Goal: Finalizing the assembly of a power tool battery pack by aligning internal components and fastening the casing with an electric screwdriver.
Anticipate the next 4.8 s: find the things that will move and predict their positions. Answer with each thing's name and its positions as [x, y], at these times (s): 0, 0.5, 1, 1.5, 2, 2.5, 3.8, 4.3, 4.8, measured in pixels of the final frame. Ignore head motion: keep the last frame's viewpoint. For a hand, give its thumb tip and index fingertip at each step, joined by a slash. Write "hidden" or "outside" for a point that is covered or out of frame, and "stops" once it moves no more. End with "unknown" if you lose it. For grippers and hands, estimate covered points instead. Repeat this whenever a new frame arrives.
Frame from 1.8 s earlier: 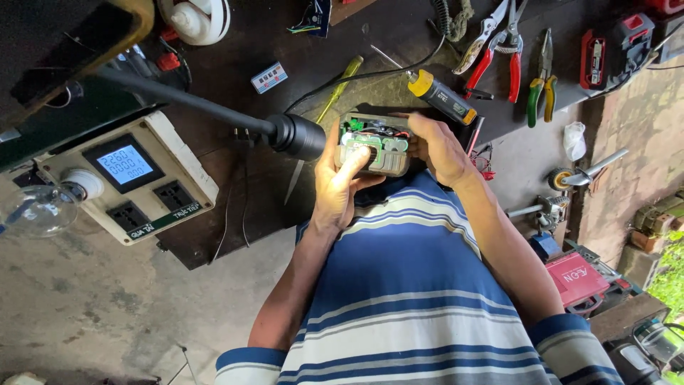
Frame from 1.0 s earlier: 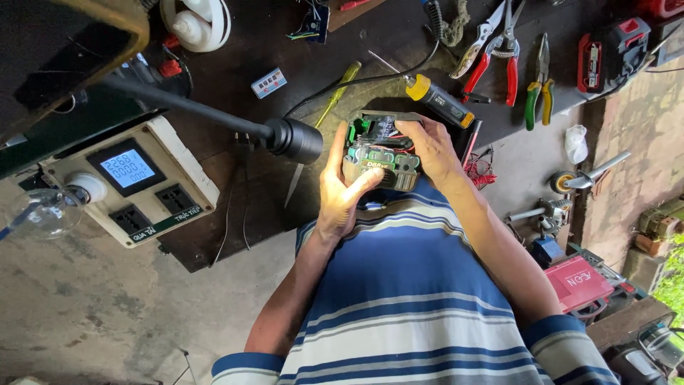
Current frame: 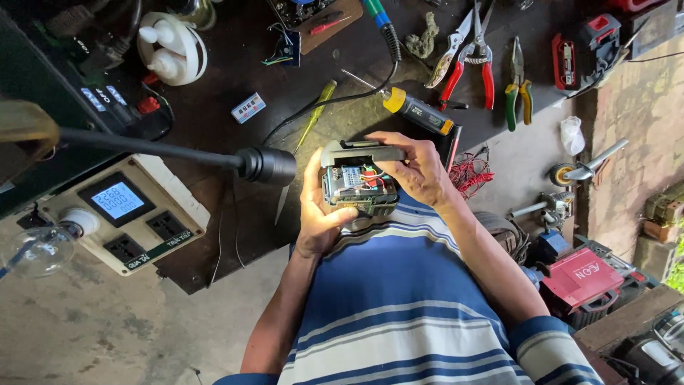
grey power tool battery pack: [361, 178] [364, 179] [361, 180] [363, 177] [365, 174] [360, 176] [359, 181] [347, 189] [345, 184]
left hand: [358, 214]/[320, 148] [363, 208]/[323, 146] [361, 205]/[321, 144] [366, 206]/[326, 143] [368, 205]/[326, 143] [357, 198]/[321, 141] [353, 221]/[326, 151] [339, 231]/[317, 174] [352, 220]/[321, 193]
right hand: [377, 161]/[371, 139] [369, 160]/[369, 140] [369, 161]/[360, 137] [364, 159]/[364, 135] [359, 154]/[362, 134] [392, 170]/[362, 129] [364, 154]/[363, 150] [359, 176]/[355, 153] [354, 171]/[350, 153]

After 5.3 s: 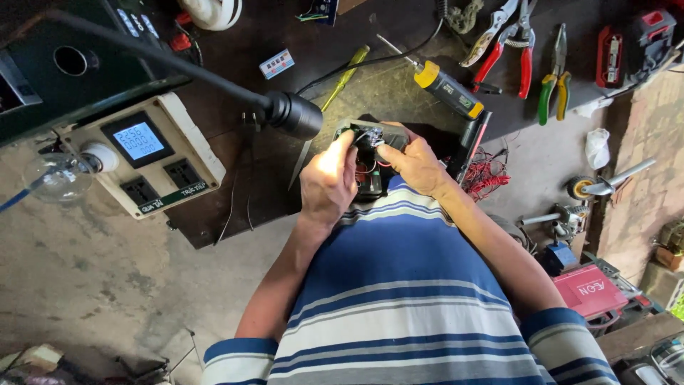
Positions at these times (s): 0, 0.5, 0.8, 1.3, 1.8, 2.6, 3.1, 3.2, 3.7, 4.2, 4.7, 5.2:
left hand: [352, 151]/[356, 133] [356, 150]/[365, 136] [362, 152]/[368, 138] [356, 138]/[358, 138] [360, 148]/[374, 138] [367, 149]/[371, 138] [366, 141]/[370, 140] [366, 140]/[369, 142] [364, 141]/[366, 146] [347, 166]/[335, 149] [359, 158]/[363, 155] [349, 156]/[341, 156]

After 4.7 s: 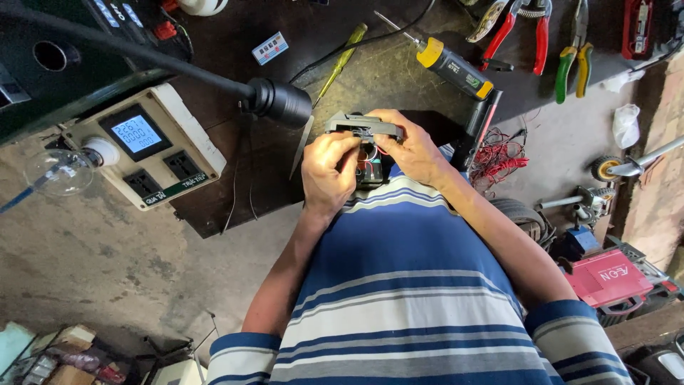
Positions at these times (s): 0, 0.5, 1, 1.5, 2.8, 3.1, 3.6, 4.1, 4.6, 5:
left hand: [358, 143]/[362, 140] [349, 141]/[340, 142] [338, 201]/[312, 153] [355, 186]/[330, 139] [347, 134]/[350, 109] stops
right hand: [373, 137]/[366, 117] [373, 141]/[364, 117] [373, 138]/[366, 119] [377, 136]/[370, 118] [373, 139]/[372, 116] [367, 157]/[368, 117] [361, 129]/[364, 108] [372, 128]/[372, 113] [349, 138]/[359, 110] [355, 126]/[365, 113]

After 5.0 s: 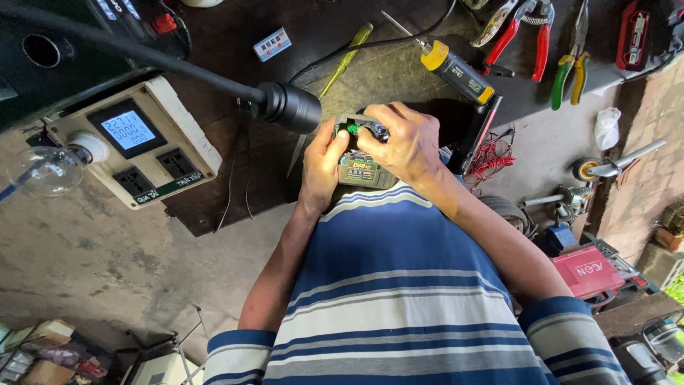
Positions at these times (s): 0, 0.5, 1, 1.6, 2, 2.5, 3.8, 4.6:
left hand: [350, 131]/[351, 113] [348, 131]/[349, 113] [351, 130]/[352, 114] [355, 130]/[353, 122] [361, 134]/[357, 128] [365, 134]/[358, 127] [370, 185]/[353, 118] [366, 177]/[352, 114]
right hand: [358, 127]/[369, 114] [355, 140]/[365, 110] [370, 132]/[368, 111] [362, 135]/[375, 116] [363, 134]/[378, 120] [366, 133]/[383, 123] [380, 135]/[379, 127] [395, 132]/[404, 117]

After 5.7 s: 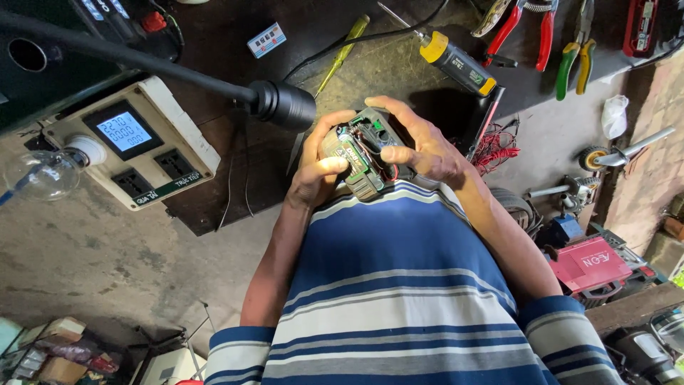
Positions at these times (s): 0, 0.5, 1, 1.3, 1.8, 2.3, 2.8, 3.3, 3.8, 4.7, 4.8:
grey power tool battery pack: [369, 153] [370, 150] [361, 156] [360, 149] [365, 151] [365, 151] [369, 146] [371, 146] [370, 147] [376, 140] [377, 139]
left hand: [347, 165]/[352, 112] [357, 166]/[356, 106] [356, 176]/[357, 112] [345, 166]/[341, 109] [357, 168]/[345, 110] [358, 170]/[353, 107] [367, 166]/[357, 102] [367, 158]/[358, 105] [366, 160]/[354, 103] [371, 139]/[361, 105] [373, 137]/[360, 104]
right hand: [380, 157]/[369, 101] [388, 127]/[371, 97] [379, 149]/[363, 102] [393, 180]/[389, 123] [392, 163]/[388, 124] [397, 130]/[388, 123] [384, 122]/[373, 100] [387, 122]/[374, 106] [383, 134]/[370, 111] [389, 105]/[369, 97] [380, 110]/[364, 93]

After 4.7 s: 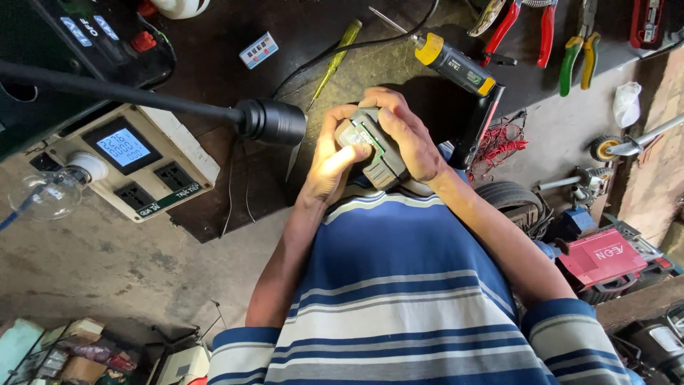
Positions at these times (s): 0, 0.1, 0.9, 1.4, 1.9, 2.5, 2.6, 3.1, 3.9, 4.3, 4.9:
grey power tool battery pack: [372, 148] [373, 146] [371, 142] [389, 161] [398, 156] [400, 161] [396, 170] [398, 180] [388, 175] [382, 184] [386, 178]
left hand: [366, 147]/[356, 112] [368, 144]/[354, 111] [407, 167]/[354, 94] [413, 194]/[381, 104] [405, 195]/[381, 143] [398, 191]/[376, 152] [396, 195]/[374, 155] [402, 206]/[381, 172] [383, 198]/[369, 166] [358, 179]/[374, 159] [353, 156]/[381, 186]
right hand: [382, 113]/[363, 104] [374, 118]/[357, 101] [415, 112]/[371, 110] [415, 93]/[364, 150] [454, 80]/[390, 132] [463, 113]/[389, 135] [453, 121]/[384, 142] [438, 119]/[390, 157] [428, 92]/[372, 140] [393, 226]/[385, 154] [388, 204]/[392, 154]

